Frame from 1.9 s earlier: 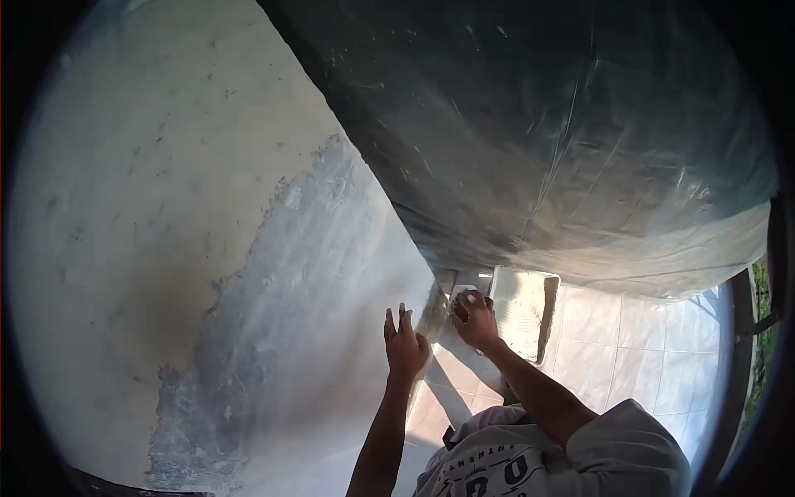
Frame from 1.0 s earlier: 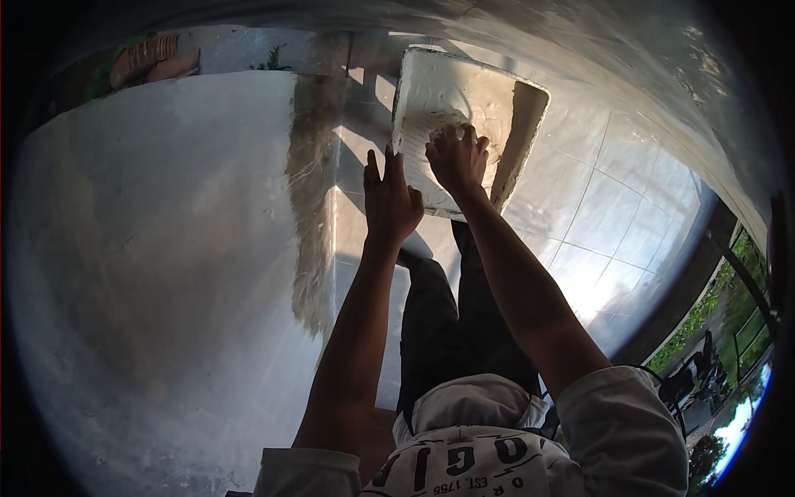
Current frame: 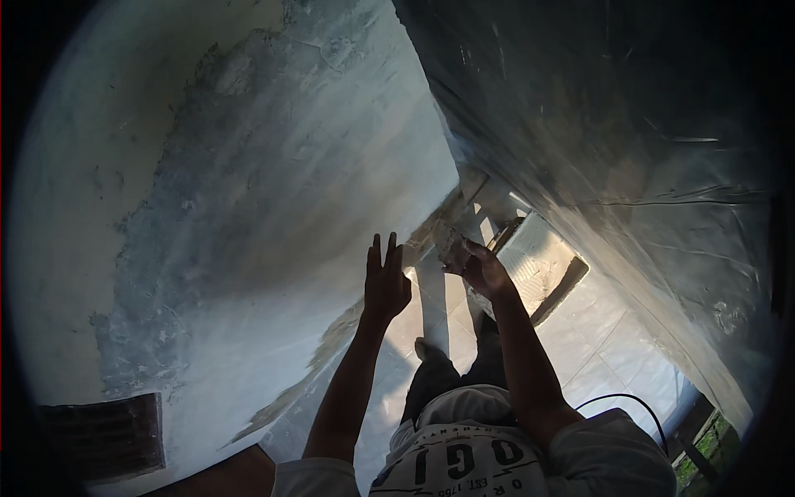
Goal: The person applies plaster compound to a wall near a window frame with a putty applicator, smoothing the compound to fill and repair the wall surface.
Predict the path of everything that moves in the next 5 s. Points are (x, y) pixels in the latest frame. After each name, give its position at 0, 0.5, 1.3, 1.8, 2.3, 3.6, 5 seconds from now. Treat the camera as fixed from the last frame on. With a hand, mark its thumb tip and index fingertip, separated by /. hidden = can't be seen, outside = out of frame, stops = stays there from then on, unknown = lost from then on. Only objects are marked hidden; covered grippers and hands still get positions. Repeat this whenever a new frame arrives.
plaster-covered red putty applicator: (452, 247) (246, 229) (184, 219) (195, 228) (196, 214) (209, 213) (210, 178)
left hand: (398, 275)/(399, 246) (231, 272)/(220, 246) (199, 274)/(193, 259) (200, 285)/(196, 271) (196, 297)/(195, 287) stops
right hand: (466, 241)/(449, 237) (276, 227)/(242, 216) (207, 241)/(165, 223) (215, 249)/(178, 229) (217, 243)/(183, 216) (224, 233)/(190, 210) (227, 204)/(195, 175)

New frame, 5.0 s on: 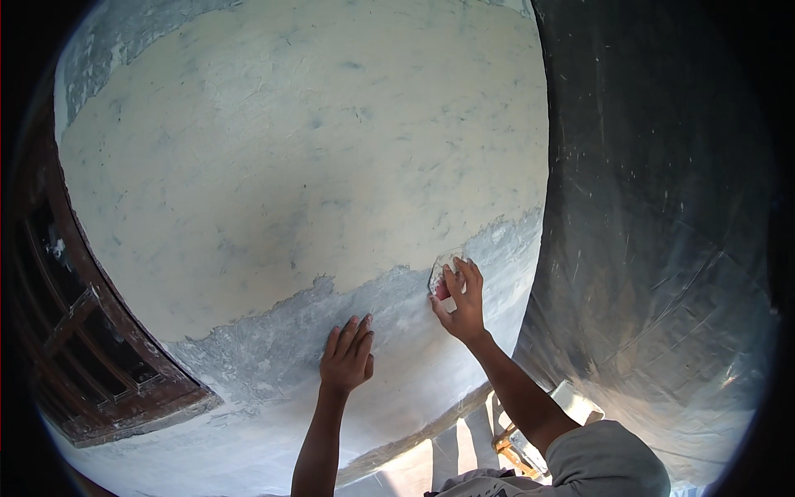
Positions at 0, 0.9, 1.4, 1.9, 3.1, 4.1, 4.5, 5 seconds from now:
plaster-covered red putty applicator: (445, 275) (420, 285) (438, 340) (521, 391) (538, 423) (538, 435) (542, 457) (506, 391)
left hand: (365, 350)/(368, 336) (364, 350)/(366, 336) (381, 361)/(382, 345) (485, 405)/(494, 384) (509, 440)/(518, 423) (511, 443)/(521, 425) (505, 440)/(510, 421) (471, 413)/(473, 393)
right hand: (434, 297)/(446, 267) (404, 314)/(419, 282) (423, 361)/(440, 334) (510, 399)/(521, 390) (524, 429)/(536, 417) (525, 443)/(532, 429) (532, 459)/(531, 456) (526, 385)/(501, 388)

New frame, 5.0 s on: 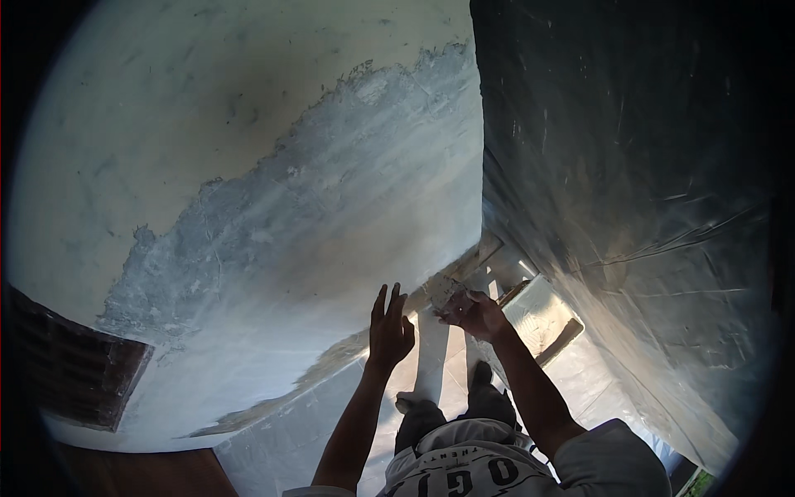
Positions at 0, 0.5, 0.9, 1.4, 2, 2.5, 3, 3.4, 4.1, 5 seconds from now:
plaster-covered red putty applicator: (447, 296) (276, 297) (200, 281) (176, 249) (181, 243) (188, 258) (180, 248) (175, 252) (197, 256) (151, 239)
left hand: (403, 320)/(404, 296) (245, 337)/(232, 317) (200, 337)/(187, 319) (199, 319)/(187, 304) (200, 320)/(190, 308) stops
right hand: (471, 292)/(443, 288) (298, 293)/(272, 286) (208, 303)/(193, 266) (190, 280)/(163, 256) (191, 270)/(169, 246) (192, 275)/(176, 251) (188, 274)/(169, 250) (185, 279)/(163, 256) (204, 277)/(185, 255) (158, 272)/(145, 245)

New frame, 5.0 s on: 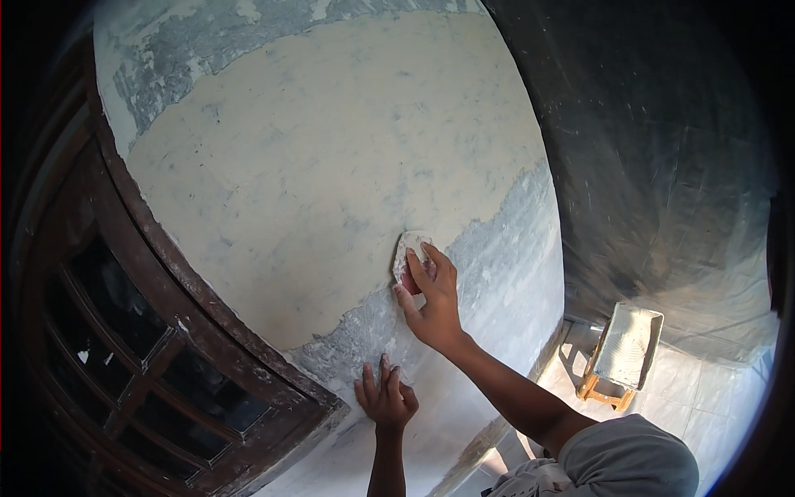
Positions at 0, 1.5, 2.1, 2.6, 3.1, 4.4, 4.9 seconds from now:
plaster-covered red putty applicator: (411, 261) (410, 295) (412, 297) (407, 303) (415, 296) (382, 336) (381, 346)
left hand: (398, 383)/(393, 370) (399, 384)/(393, 370) (398, 384)/(393, 370) (399, 385)/(394, 372) (399, 384)/(395, 372) (392, 400)/(378, 387) (389, 409)/(371, 396)
right hand: (396, 303)/(404, 265) (404, 331)/(402, 297) (405, 332)/(408, 297) (403, 334)/(403, 299) (407, 330)/(410, 296) (379, 360)/(380, 326) (382, 381)/(376, 348)

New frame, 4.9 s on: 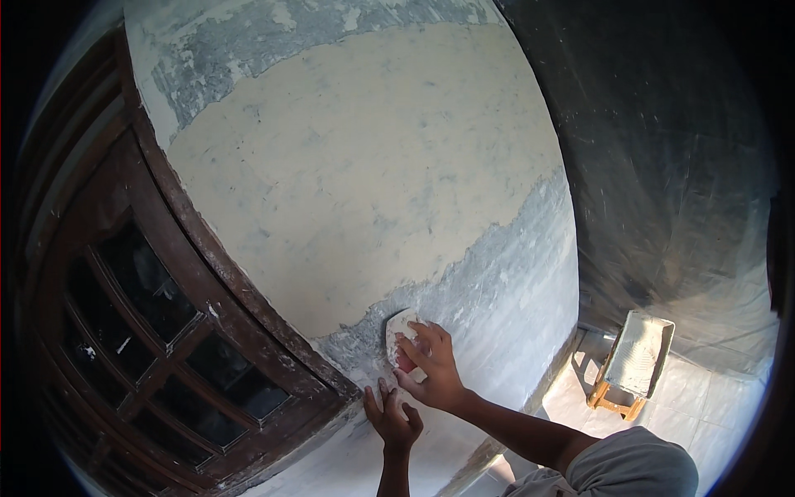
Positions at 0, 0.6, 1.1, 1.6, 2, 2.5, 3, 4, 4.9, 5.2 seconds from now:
plaster-covered red putty applicator: (402, 339) (523, 312) (595, 335) (621, 358) (620, 358) (619, 360) (620, 363) (626, 394) (544, 294) (497, 302)
left hand: (404, 402)/(389, 389) (489, 379)/(484, 360) (568, 361)/(570, 341) (595, 375)/(598, 358) (597, 372)/(600, 356) (602, 378)/(604, 363) (600, 378)/(601, 363) (598, 383)/(597, 369) (522, 361)/(516, 343) (447, 383)/(438, 367)
right hand: (401, 373)/(398, 340) (514, 337)/(529, 301) (591, 342)/(590, 339) (615, 361)/(620, 354) (612, 370)/(617, 356) (614, 370)/(616, 356) (614, 374)/(616, 361) (620, 402)/(623, 395) (572, 283)/(536, 293) (531, 300)/(488, 296)

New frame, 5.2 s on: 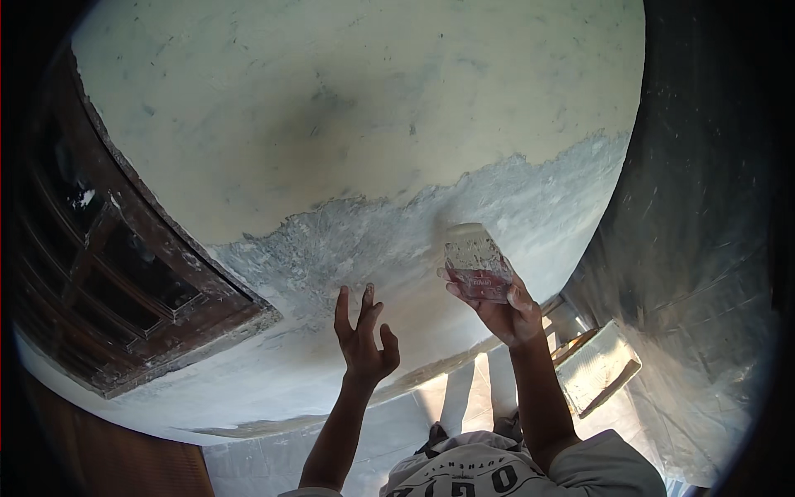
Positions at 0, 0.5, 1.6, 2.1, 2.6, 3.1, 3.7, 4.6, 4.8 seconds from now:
plaster-covered red putty applicator: (478, 263) (396, 250) (366, 227) (369, 248) (367, 237) (365, 231) (369, 249) (396, 228) (396, 253)
left hand: (384, 325)/(378, 304) (332, 305)/(326, 287) (338, 303)/(336, 289) stops
right hand: (521, 290)/(472, 247) (384, 293)/(386, 251) (353, 268)/(357, 232) (354, 280)/(358, 244) (350, 276)/(357, 239) (351, 270)/(355, 234) (355, 283)/(357, 251) (375, 269)/(384, 237) (378, 280)/(387, 249)

